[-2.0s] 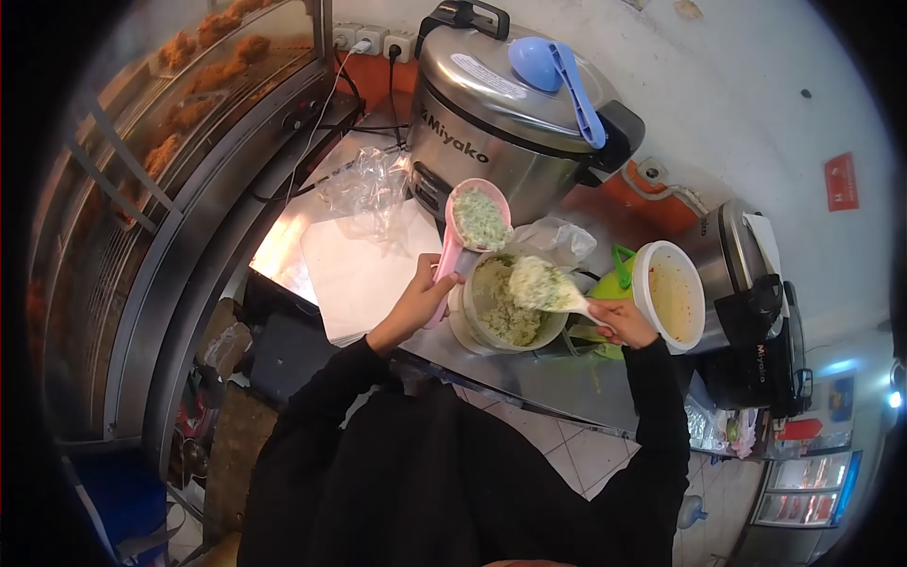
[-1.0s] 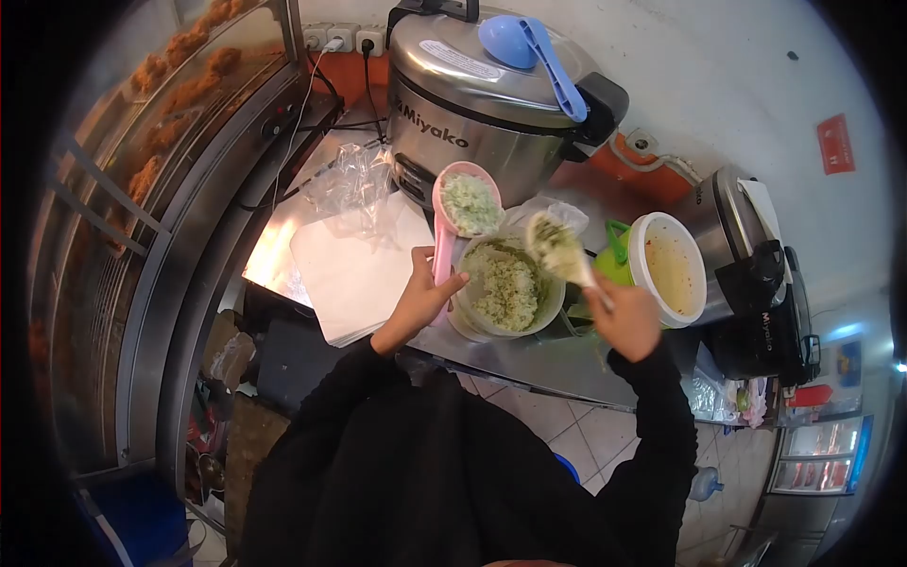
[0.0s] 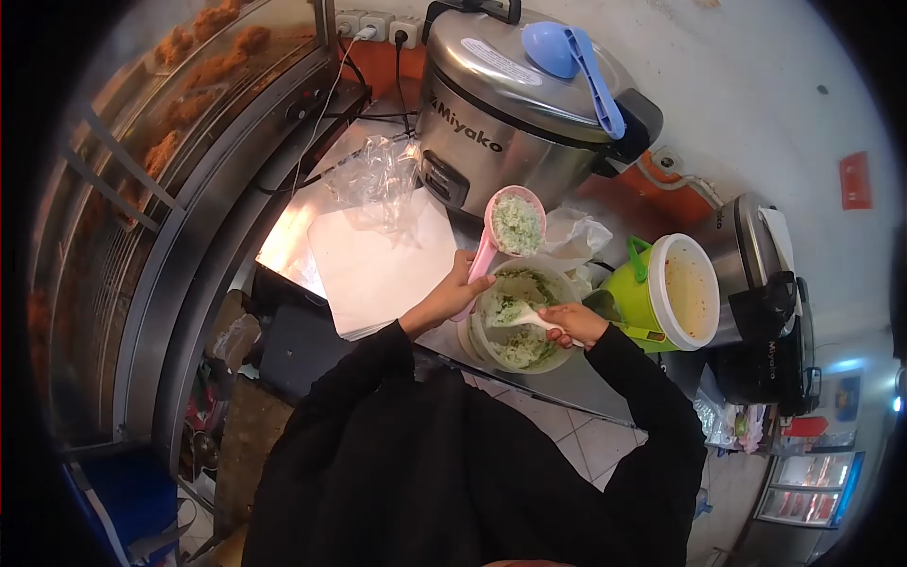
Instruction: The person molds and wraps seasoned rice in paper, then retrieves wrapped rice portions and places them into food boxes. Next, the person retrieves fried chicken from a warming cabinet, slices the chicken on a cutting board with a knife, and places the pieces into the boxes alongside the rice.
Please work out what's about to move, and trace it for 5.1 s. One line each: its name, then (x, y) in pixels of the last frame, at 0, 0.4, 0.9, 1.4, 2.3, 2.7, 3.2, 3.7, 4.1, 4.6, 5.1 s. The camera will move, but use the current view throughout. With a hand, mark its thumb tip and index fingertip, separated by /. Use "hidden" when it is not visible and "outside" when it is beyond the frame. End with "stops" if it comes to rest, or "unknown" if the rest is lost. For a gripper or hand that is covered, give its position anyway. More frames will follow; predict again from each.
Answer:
pink rice mold scoop: (510, 231) (497, 226) (539, 266) (556, 267) (563, 283) (548, 262) (530, 247) (482, 255) (464, 269) (437, 281) (393, 249)
white rice paddle: (519, 313) (562, 296) (577, 285) (634, 271) (585, 290) (626, 286) (601, 278) (556, 312) (513, 342) (499, 329) (499, 329)
molded seasoned rice portion: (516, 224) (505, 218) (557, 263) (567, 258) (579, 280) (558, 254) (539, 238) (484, 243) (460, 258) (422, 268) hidden
clear plastic bag: (378, 181) (378, 181) (378, 181) (378, 181) (378, 181) (378, 181) (378, 181) (378, 181) (378, 181) (378, 181) (344, 150)
left hand: (493, 277)/(477, 259) (479, 270)/(468, 259) (511, 316)/(502, 298) (525, 319)/(519, 302) (523, 342)/(523, 309) (516, 323)/(517, 298) (497, 315)/(494, 288) (460, 333)/(460, 313) (439, 344)/(444, 329) (396, 333)/(407, 329) (359, 194)/(365, 165)
right hand: (537, 311)/(531, 324) (597, 324)/(578, 323) (575, 340)/(588, 308) (615, 335)/(629, 310) (596, 342)/(590, 325) (649, 335)/(621, 329) (622, 327)/(597, 318) (508, 329)/(506, 302) (562, 338)/(577, 313) (458, 301)/(440, 291) (390, 260)/(398, 232)

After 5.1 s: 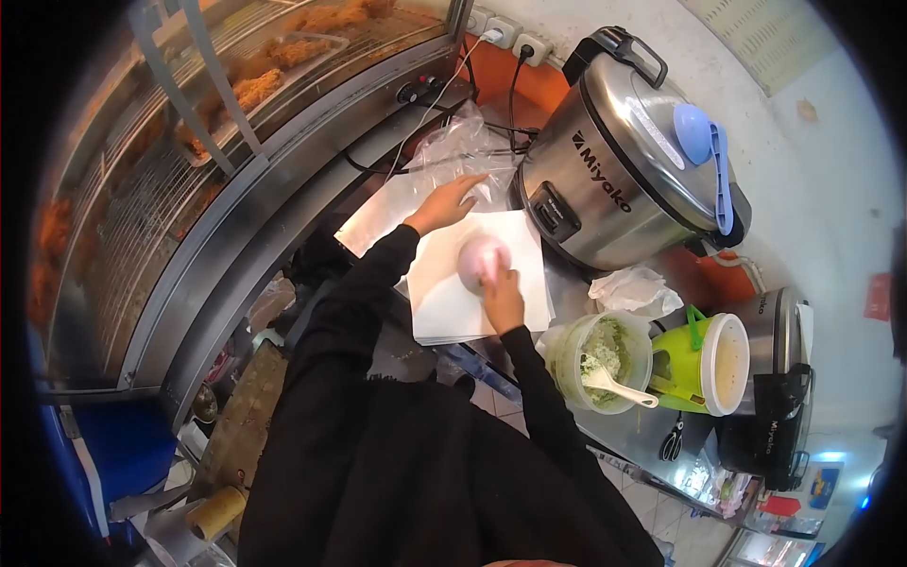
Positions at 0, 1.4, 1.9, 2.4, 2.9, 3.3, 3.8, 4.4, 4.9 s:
pink rice mold scoop: (483, 264) (525, 261) (632, 333) (615, 354) stops
white wrapping paper sheet: (472, 278) (467, 284) (478, 281) (475, 283) (478, 278) (479, 278) (482, 263) (488, 268) (480, 274)
left hand: (473, 203)/(486, 176) (438, 351)/(450, 327) (444, 336)/(444, 329) (449, 325)/(447, 320) (443, 317)/(433, 294) (433, 306)/(433, 300) (484, 322)/(483, 311) (478, 287)/(489, 243) (483, 241)/(482, 248)
right hand: (487, 277)/(501, 252) (537, 283)/(562, 248) (640, 356)/(659, 327) (567, 377)/(573, 357) (482, 306)/(465, 307) (527, 305)/(514, 301) (483, 313)/(483, 294) (464, 323)/(467, 301) (461, 326)/(463, 306)

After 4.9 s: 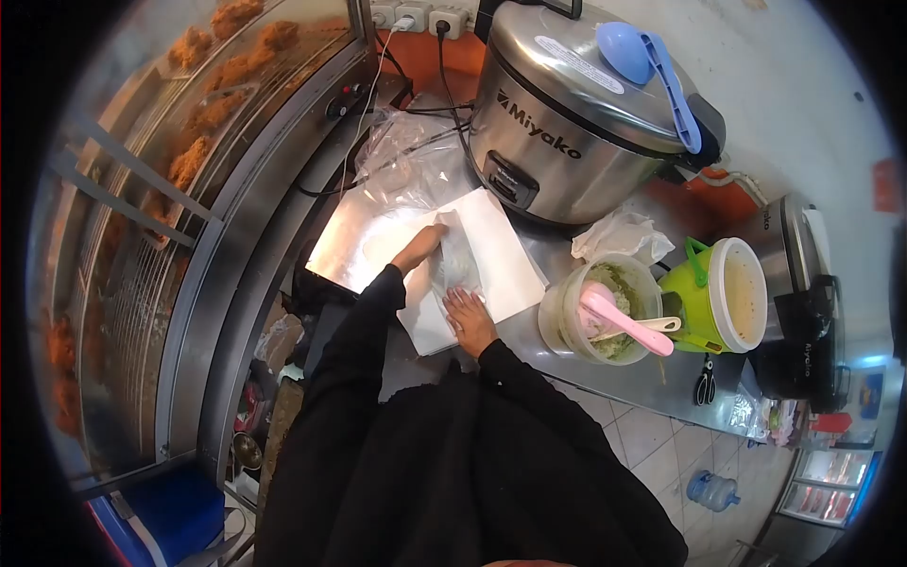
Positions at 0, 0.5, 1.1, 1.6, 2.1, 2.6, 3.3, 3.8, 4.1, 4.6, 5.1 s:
white wrapping paper sheet: (456, 262) (451, 256) (449, 256) (458, 262) (457, 264) (450, 265) (451, 296) (481, 350) (477, 407) (415, 540) outside
molded seasoned rice portion: (456, 268) (452, 262) (454, 264) (458, 265) (457, 264) (450, 265) (451, 294) (480, 346) (476, 403) (412, 529) outside
left hand: (446, 229)/(449, 236) (437, 234)/(443, 208) (424, 222)/(445, 187) (445, 221)/(476, 214) (444, 247)/(465, 239) (439, 241)/(450, 235) (441, 332)/(456, 306) (467, 380)/(466, 365) (459, 429)/(455, 419) (427, 540)/(383, 566) outside
right hand: (448, 320)/(444, 299) (453, 292)/(460, 288) (446, 315)/(449, 292) (445, 316)/(441, 291) (450, 297)/(446, 290) (452, 296)/(470, 275) (475, 291)/(482, 288) (498, 351)/(483, 327) (482, 406)/(462, 390) (402, 533)/(398, 538) outside

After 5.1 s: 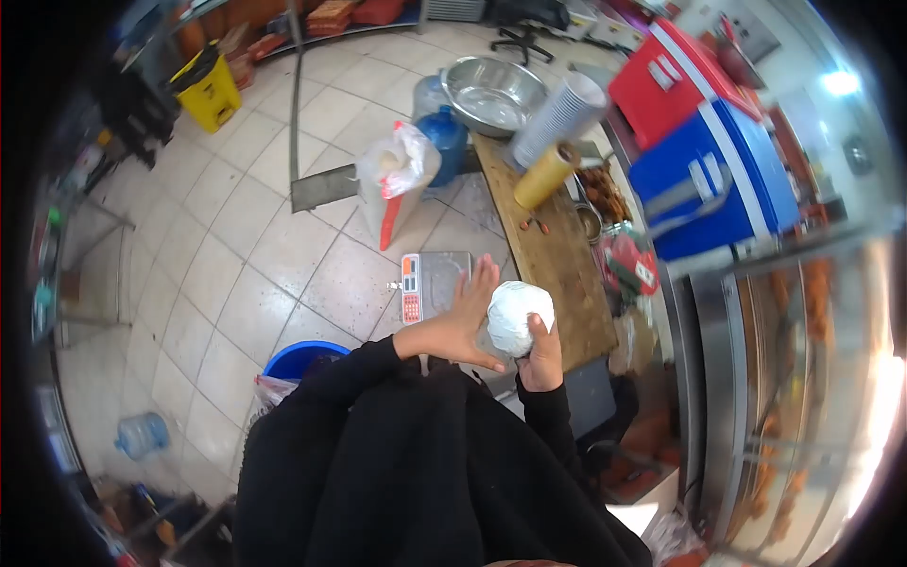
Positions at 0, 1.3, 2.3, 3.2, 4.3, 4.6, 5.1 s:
white wrapping paper sheet: (519, 318) (296, 124) (387, 15) (539, 29) (664, 104) (688, 129) (723, 186)
molded seasoned rice portion: (519, 318) (296, 124) (387, 15) (539, 29) (664, 104) (688, 129) (723, 186)
left hand: (499, 367)/(494, 267) (295, 120)/(293, 108) (382, 8)/(393, 4) outside (667, 69)/(671, 76) (701, 103)/(705, 111) (730, 146)/(732, 154)
right hand: (534, 314)/(525, 294) (303, 113)/(293, 127) (398, 16)/(388, 18) (550, 29)/(543, 30) (671, 110)/(666, 109) (691, 136)/(688, 137) (727, 193)/(725, 192)

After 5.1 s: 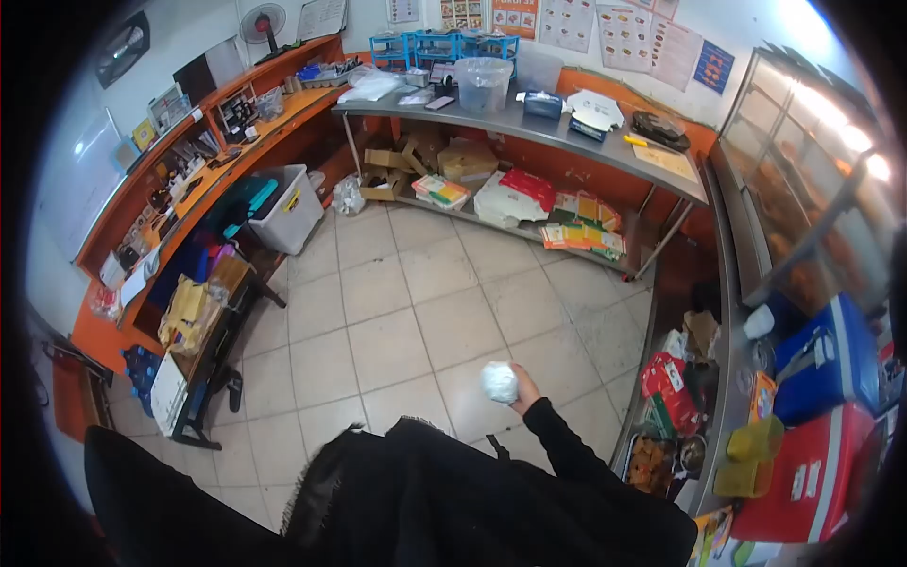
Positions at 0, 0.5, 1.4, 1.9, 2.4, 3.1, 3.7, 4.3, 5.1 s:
white wrapping paper sheet: (499, 381) (493, 283) (579, 140) (587, 145) (584, 129) stops
molded seasoned rice portion: (499, 381) (493, 283) (579, 140) (587, 145) (584, 129) stops
left hand: (399, 449)/(388, 418) (414, 266)/(413, 250) (515, 115)/(521, 99) (538, 126)/(539, 126) (544, 128)/(546, 121) (694, 285)/(693, 293) (841, 381)/(848, 379) unknown
right hand: (511, 362)/(492, 365) (504, 272)/(490, 277) (592, 142)/(585, 144) (596, 146)/(597, 152) (618, 183)/(627, 180) (651, 424)/(650, 430) (840, 413)/(852, 407) unknown

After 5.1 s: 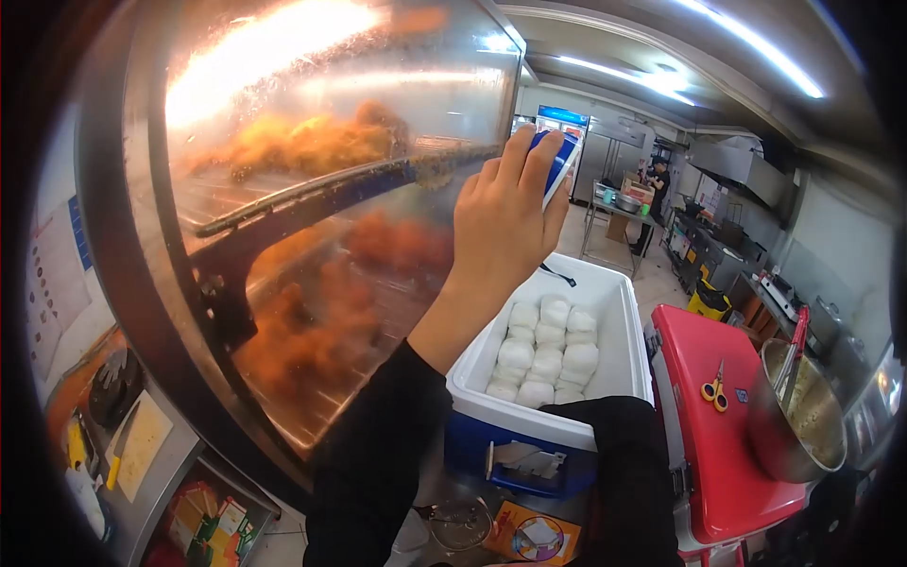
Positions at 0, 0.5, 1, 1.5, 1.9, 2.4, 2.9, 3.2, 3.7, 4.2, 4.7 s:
blue cooler lid: (546, 163) (515, 172) (506, 194) (491, 213) (543, 267) (563, 348) (517, 380) hidden hidden hidden hidden
white paper-wrapped rice ball: hidden (536, 397) (527, 393) (539, 334) (683, 479) (684, 516) outside outside hidden hidden hidden
left hand: (564, 185)/(555, 139) (528, 168)/(510, 124) (515, 161)/(495, 120) (487, 141)/(469, 113) (663, 311)/(681, 261) (678, 400)/(695, 377) unknown
right hand: (502, 412)/(496, 391) (539, 415)/(542, 386) (527, 412)/(519, 380) (547, 355)/(526, 329) (734, 493)/(647, 462) (710, 548)/(654, 503) unknown

